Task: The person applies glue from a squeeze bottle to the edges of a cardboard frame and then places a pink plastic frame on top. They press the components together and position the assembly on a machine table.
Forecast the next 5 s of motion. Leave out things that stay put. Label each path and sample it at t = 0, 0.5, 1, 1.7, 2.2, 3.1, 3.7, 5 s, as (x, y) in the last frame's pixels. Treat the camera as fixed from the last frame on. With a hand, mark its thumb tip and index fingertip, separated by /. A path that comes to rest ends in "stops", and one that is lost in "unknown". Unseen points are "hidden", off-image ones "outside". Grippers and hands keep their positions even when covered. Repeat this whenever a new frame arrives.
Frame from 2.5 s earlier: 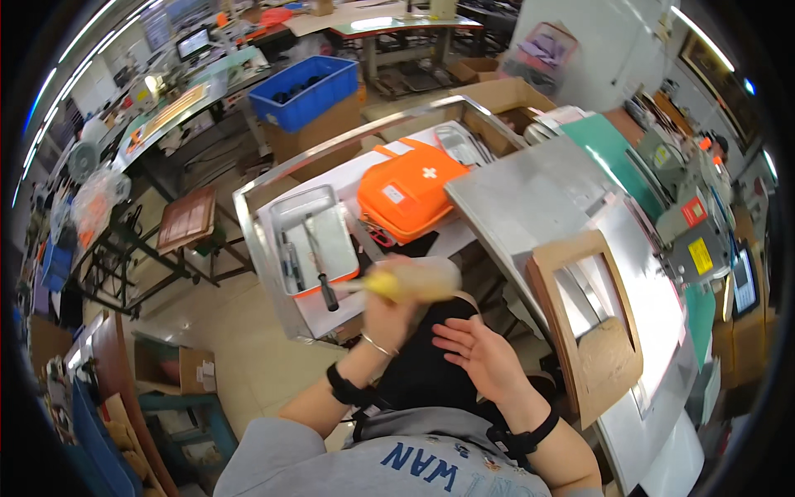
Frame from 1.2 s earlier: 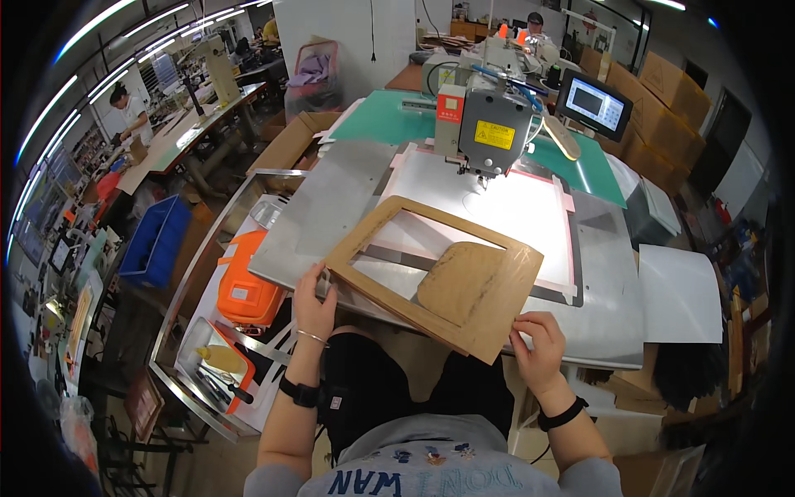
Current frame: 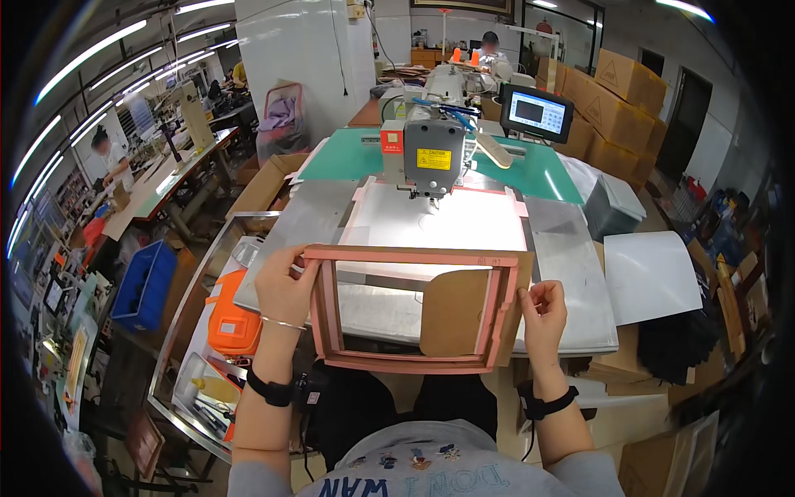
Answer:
cardboard frame with pink edging: (417, 308) (451, 291) (470, 290) (377, 266) (385, 239) (393, 236) (419, 223) (443, 213)
left hand: (315, 259)/(308, 246) (354, 246)/(346, 243) (392, 254)/(384, 251) (298, 258)/(296, 258) (309, 237)/(306, 239) (312, 239)/(309, 240) (349, 219)/(346, 220) (390, 258)/(391, 227)
right hand: (523, 293)/(532, 294) (533, 284)/(545, 284) (542, 274)/(552, 279) (449, 269)/(456, 255) (459, 244)/(456, 234) (458, 234)/(449, 228) (489, 236)/(478, 226) (516, 278)/(519, 255)

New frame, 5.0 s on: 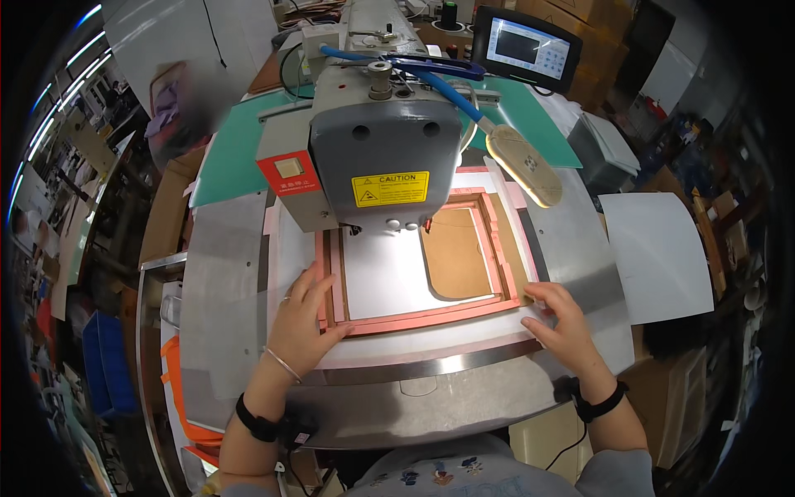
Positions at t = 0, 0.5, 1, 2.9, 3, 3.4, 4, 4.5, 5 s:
cardboard frame with pink edging: (416, 263) (412, 264) (413, 274) (412, 275) (412, 274) (415, 274) (414, 269) (412, 273) (403, 273)
left hand: (346, 328)/(332, 278) (350, 348)/(344, 330) (342, 360)/(337, 344) (344, 358)/(335, 348) (344, 357)/(335, 346) (338, 355)/(333, 342) (341, 345)/(338, 333) (347, 348)/(342, 333) (342, 352)/(331, 341)
right hand: (528, 322)/(529, 287) (509, 317)/(509, 292) (515, 337)/(511, 311) (501, 260)/(510, 237) (501, 257)/(509, 236) (504, 235)/(502, 229) (503, 234)/(503, 218) (506, 241)/(504, 218) (503, 244)/(500, 219)

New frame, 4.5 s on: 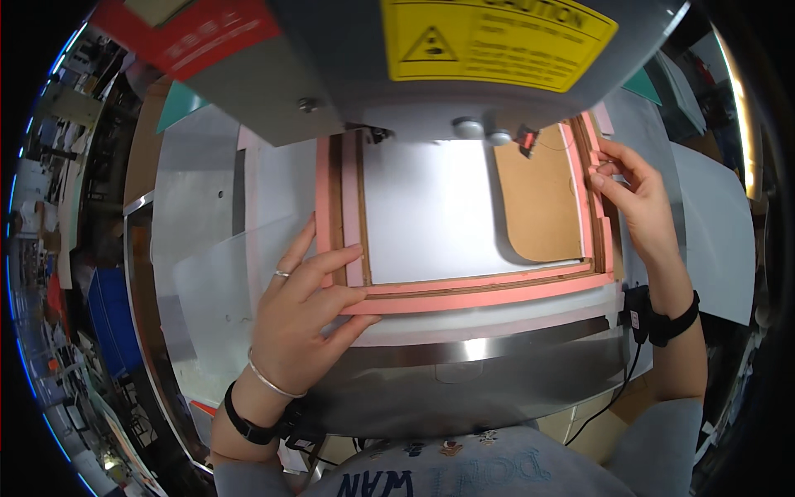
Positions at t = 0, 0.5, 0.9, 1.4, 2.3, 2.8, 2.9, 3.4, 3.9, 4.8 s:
left hand: (366, 317)/(359, 298) (359, 323)/(343, 310) (363, 326)/(348, 312) (364, 325)/(354, 308) (365, 325)/(351, 313) (365, 325)/(351, 313) (365, 325)/(351, 314) (368, 325)/(354, 312) stops
right hand: (597, 177)/(594, 144) (592, 181)/(588, 143) (592, 182)/(588, 144) (594, 181)/(590, 145) (591, 186)/(587, 150) (592, 187)/(586, 149) stops

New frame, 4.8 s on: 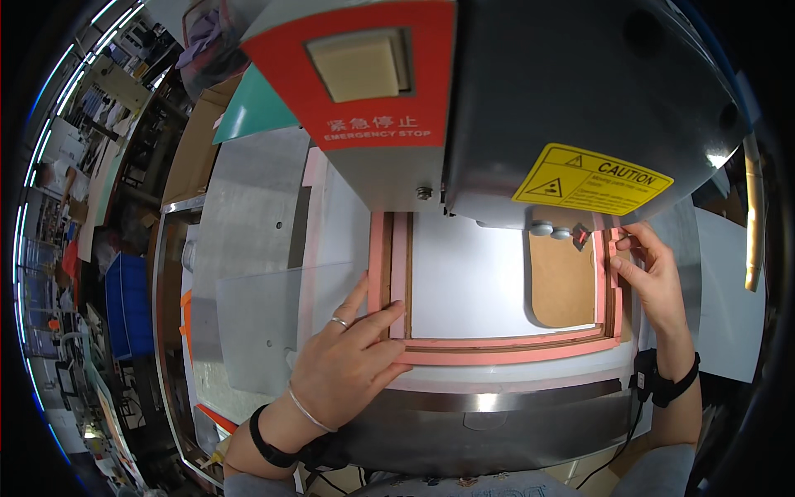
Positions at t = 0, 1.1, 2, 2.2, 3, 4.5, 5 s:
cardboard frame with pink edging: (502, 271) (500, 271) (510, 263) (516, 260) (538, 269) (506, 271) (509, 271)
left hand: (403, 371)/(396, 352) (401, 368)/(393, 353) (356, 371)/(358, 349) unknown
right hand: (616, 266)/(616, 223) (614, 264)/(614, 223) (615, 283)/(622, 240) (612, 338)/(628, 294) (601, 363)/(619, 318) (605, 359)/(603, 336) (601, 367)/(605, 334)

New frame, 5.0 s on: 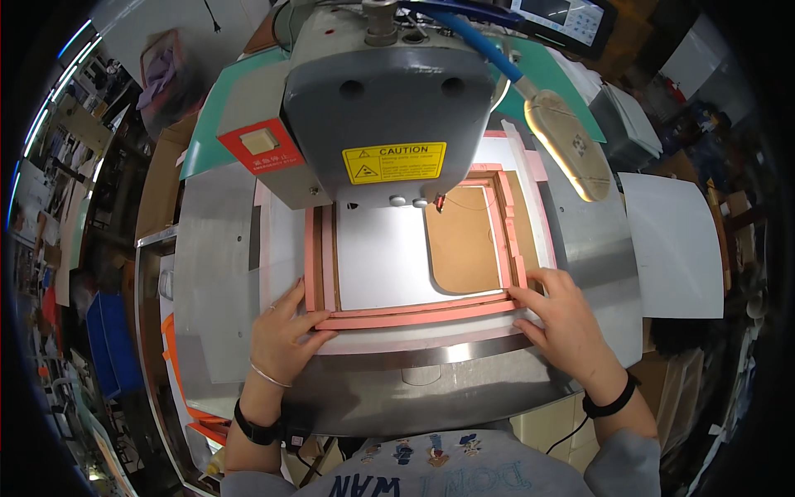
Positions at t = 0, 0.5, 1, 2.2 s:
right hand: (524, 320)/(518, 289) (458, 288)/(451, 244) (499, 301)/(492, 247) (527, 307)/(520, 290)

